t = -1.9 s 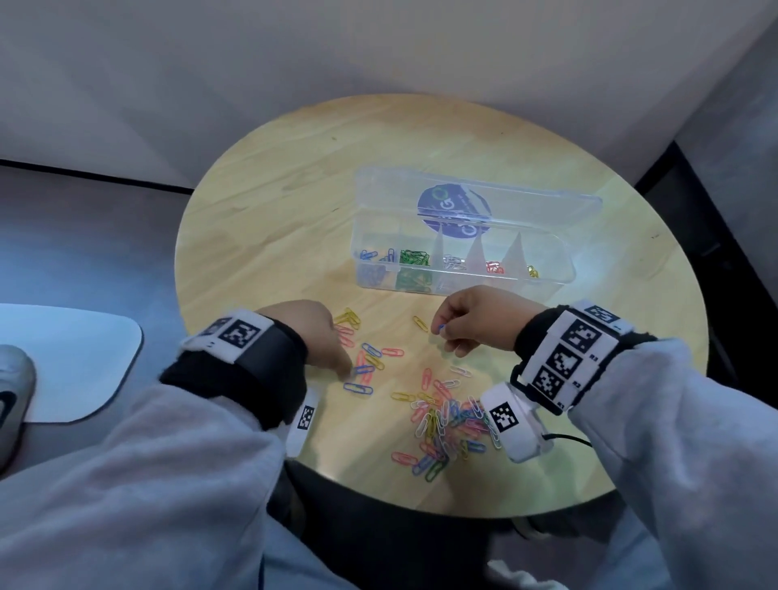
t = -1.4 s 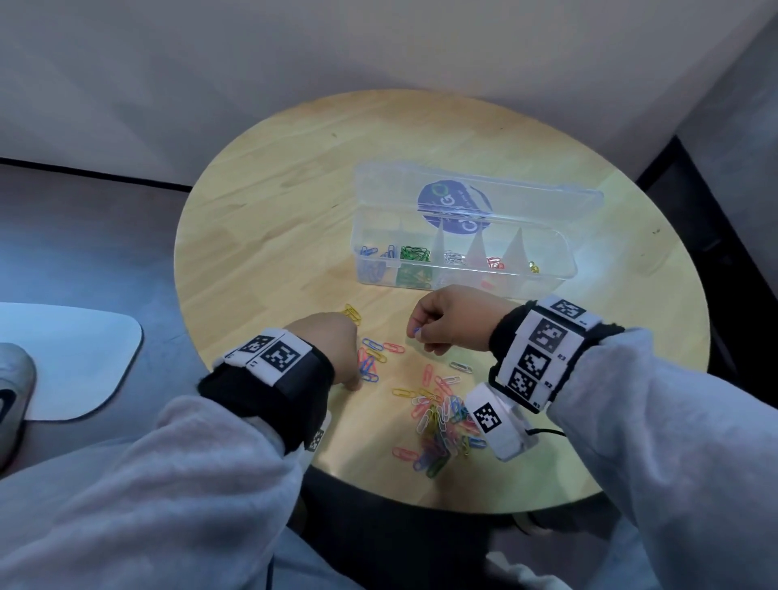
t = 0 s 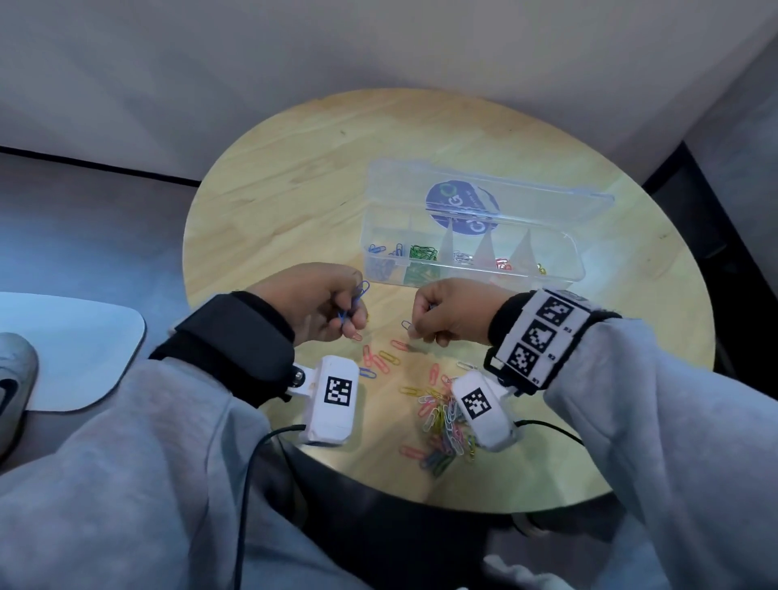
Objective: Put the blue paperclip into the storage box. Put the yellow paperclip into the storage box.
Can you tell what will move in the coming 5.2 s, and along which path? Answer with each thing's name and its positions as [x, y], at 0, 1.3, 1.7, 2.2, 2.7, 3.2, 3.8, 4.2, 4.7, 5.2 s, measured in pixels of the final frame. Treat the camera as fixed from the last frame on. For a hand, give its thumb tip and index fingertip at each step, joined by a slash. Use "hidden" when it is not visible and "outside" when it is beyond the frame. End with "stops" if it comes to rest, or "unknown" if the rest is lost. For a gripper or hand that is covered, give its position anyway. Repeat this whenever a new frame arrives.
bunch of blue paperclips: [354, 302] hidden hidden [372, 337] [348, 283] [355, 246] [377, 249] stops
bunch of blue paperclips: [408, 326] hidden hidden hidden [484, 325] [440, 237] [397, 250] stops
bunch of yellow paperclips: [357, 311] [357, 311] [357, 311] [357, 311] [357, 311] [357, 311] [357, 311] [357, 311] [363, 315] [350, 293]
bunch of yellow paperclips: [428, 319] [428, 319] [428, 319] [428, 319] [428, 319] [428, 319] [428, 319] [427, 319] [425, 319] [422, 337]
left hand: [340, 301]/[346, 297] [365, 367]/[369, 360] [363, 374]/[372, 367] [391, 336]/[379, 333] [361, 268]/[363, 268] [353, 193]/[371, 210] [345, 155]/[387, 178] [351, 309]/[361, 300] [349, 315]/[359, 303] [354, 323]/[346, 322]
right hand: [409, 335]/[422, 325] [458, 407]/[480, 391] [467, 398]/[474, 401] [466, 388]/[470, 394] [452, 324]/[458, 319] [432, 235]/[423, 224] [417, 227]/[396, 207] [419, 303]/[409, 305] [433, 321]/[428, 309] [433, 340]/[429, 335]

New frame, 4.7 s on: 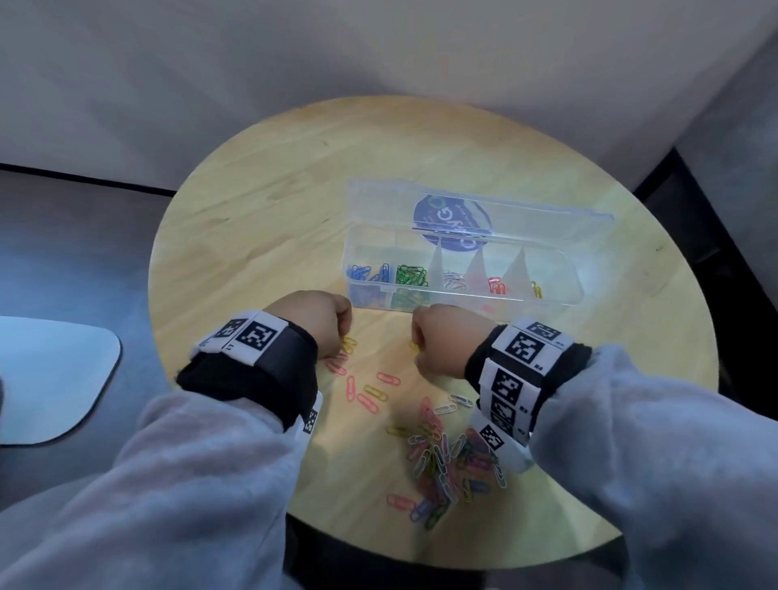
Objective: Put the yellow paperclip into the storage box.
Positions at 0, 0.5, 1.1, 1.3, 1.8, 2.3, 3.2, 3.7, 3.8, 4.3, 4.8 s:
bunch of yellow paperclips: [346, 346] [330, 326] [304, 294] [291, 286] [295, 296] hidden hidden hidden hidden hidden hidden
bunch of yellow paperclips: [415, 347] [411, 369] [379, 341] [368, 332] [369, 339] [416, 325] [446, 361] hidden hidden hidden [439, 358]
left hand: [332, 346]/[342, 333] [337, 354]/[329, 353] [310, 279]/[304, 278] [293, 278]/[295, 277] [317, 282]/[327, 292] [363, 349]/[351, 352] [407, 427]/[412, 419] [397, 432]/[389, 429] [393, 414]/[384, 413] [375, 336]/[377, 332] [386, 379]/[393, 381]
right hand: [422, 350]/[418, 335] [423, 372]/[419, 368] [368, 347]/[386, 350] [358, 351]/[356, 345] [361, 362]/[361, 358] [402, 349]/[405, 342] [454, 371]/[436, 372] [429, 419]/[451, 405] [424, 434]/[447, 414] [429, 432]/[426, 428] [443, 377]/[456, 370]

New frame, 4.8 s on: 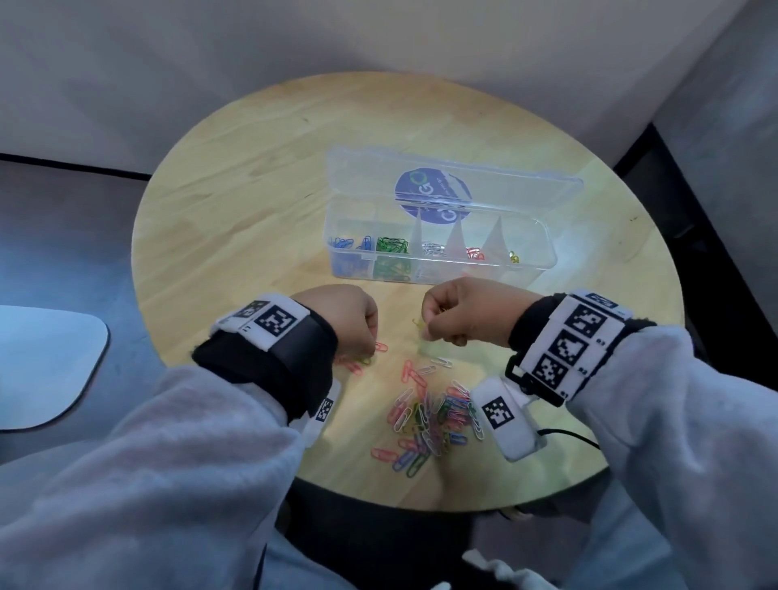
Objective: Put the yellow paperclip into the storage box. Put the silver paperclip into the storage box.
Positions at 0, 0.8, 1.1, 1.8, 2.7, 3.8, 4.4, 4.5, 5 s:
bunch of yellow paperclips: hidden [383, 331] [393, 283] [525, 250] [516, 257] stops
bunch of yellow paperclips: [421, 324] [474, 315] [526, 296] [512, 256] stops
bunch of silver paperclips: hidden hidden hidden hidden hidden hidden [495, 384] [499, 352] [499, 357]
left hand: [368, 342]/[375, 343] [399, 325]/[390, 323] [424, 268]/[431, 267] [551, 218]/[552, 214] [417, 299]/[411, 297] [427, 377]/[425, 373] [426, 350]/[432, 342] [417, 337]/[443, 333] [415, 381]/[399, 375]
right hand: [422, 338]/[434, 329] [474, 319]/[459, 316] [530, 270]/[529, 278] [572, 213]/[550, 207] [514, 317]/[507, 310] [476, 404]/[485, 409] [488, 373]/[493, 373] [489, 346]/[496, 343] [474, 338]/[487, 340]

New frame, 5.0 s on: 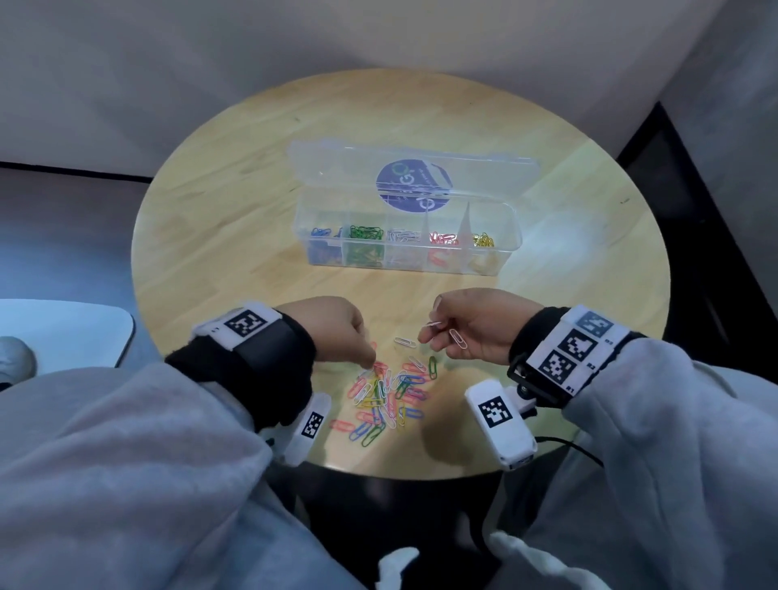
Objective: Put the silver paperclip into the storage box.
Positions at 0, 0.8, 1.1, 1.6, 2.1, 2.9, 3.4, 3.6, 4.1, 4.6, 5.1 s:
bunch of silver paperclips: hidden hidden [369, 344] hidden hidden hidden hidden hidden [385, 378] [395, 369] [351, 302]
bunch of silver paperclips: [453, 336] hidden hidden hidden [448, 321] [403, 341] [406, 345] [416, 336] [440, 312] [438, 331] hidden
left hand: [373, 358]/[356, 352] [362, 378]/[361, 369] [374, 346]/[357, 342] [348, 326]/[345, 316] [365, 360]/[353, 354] [362, 344]/[358, 341] [349, 298]/[355, 280] [370, 320]/[373, 316] [384, 384]/[397, 369] [396, 371]/[391, 364] [368, 303]/[367, 289]
right hand: [433, 318]/[440, 319] [420, 359]/[421, 357] [407, 366]/[421, 357] [426, 354]/[430, 354] [428, 310]/[428, 306] [403, 344]/[407, 337] [417, 345]/[420, 346] [415, 327]/[424, 322] [430, 316]/[418, 306] [429, 333]/[414, 332] [418, 353]/[413, 354]

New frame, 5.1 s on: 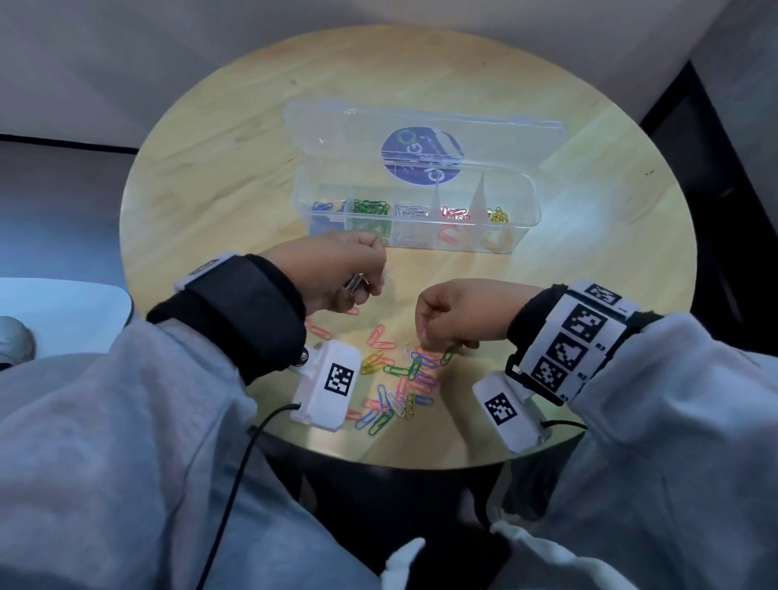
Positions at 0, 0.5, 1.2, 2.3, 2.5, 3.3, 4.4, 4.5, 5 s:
bunch of silver paperclips: [356, 283] hidden hidden hidden [407, 335] [345, 254] [340, 253] [343, 251] [376, 217]
bunch of silver paperclips: hidden hidden hidden [445, 315] [469, 314] hidden hidden hidden [474, 225]
left hand: [374, 284]/[374, 269] [406, 294]/[380, 279] [399, 406]/[414, 393] [407, 358]/[410, 359] [408, 338]/[403, 334] [356, 252]/[379, 243] [344, 245]/[377, 222] [345, 244]/[375, 222] [370, 208]/[401, 191]
right hand: [428, 337]/[423, 339] [409, 354]/[404, 348] [424, 333]/[435, 325] [450, 317]/[458, 315] [456, 314]/[461, 307] [404, 381]/[416, 368] [426, 363]/[424, 353] [432, 359]/[427, 358] [448, 216]/[461, 202]

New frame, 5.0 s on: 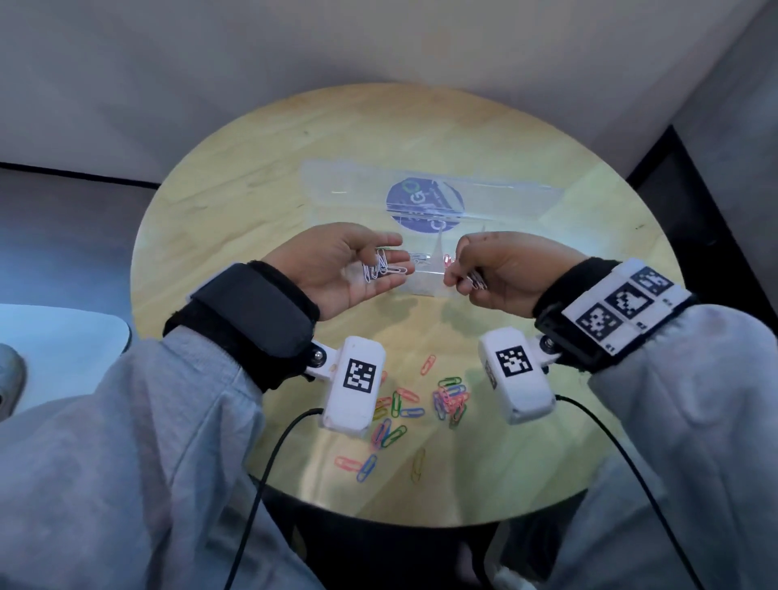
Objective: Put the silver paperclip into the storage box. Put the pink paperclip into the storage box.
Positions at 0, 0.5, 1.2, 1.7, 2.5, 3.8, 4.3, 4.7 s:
bunch of silver paperclips: [382, 266] [398, 244] [414, 260] stops
bunch of silver paperclips: [477, 279] [443, 241] [418, 260] stops
bunch of pink paperclips: [307, 359] [307, 359] [307, 359] [305, 351] [311, 367] [294, 339] hidden hidden
bunch of pink paperclips: hidden hidden [428, 365] [432, 370] [447, 354] [440, 407] [437, 356] [345, 362]
left hand: [378, 261]/[407, 246] [394, 231]/[423, 212] [295, 307]/[287, 314] [286, 342]/[307, 332] [305, 354]/[306, 350] [318, 305]/[328, 303] [323, 334]/[311, 337] [286, 299]/[281, 304]
right hand: [451, 271]/[465, 260] [448, 230]/[443, 212] [434, 348]/[425, 341] [436, 370]/[432, 365] [456, 348]/[446, 351] [446, 407]/[446, 411] [441, 362]/[426, 352] [344, 363]/[345, 360]

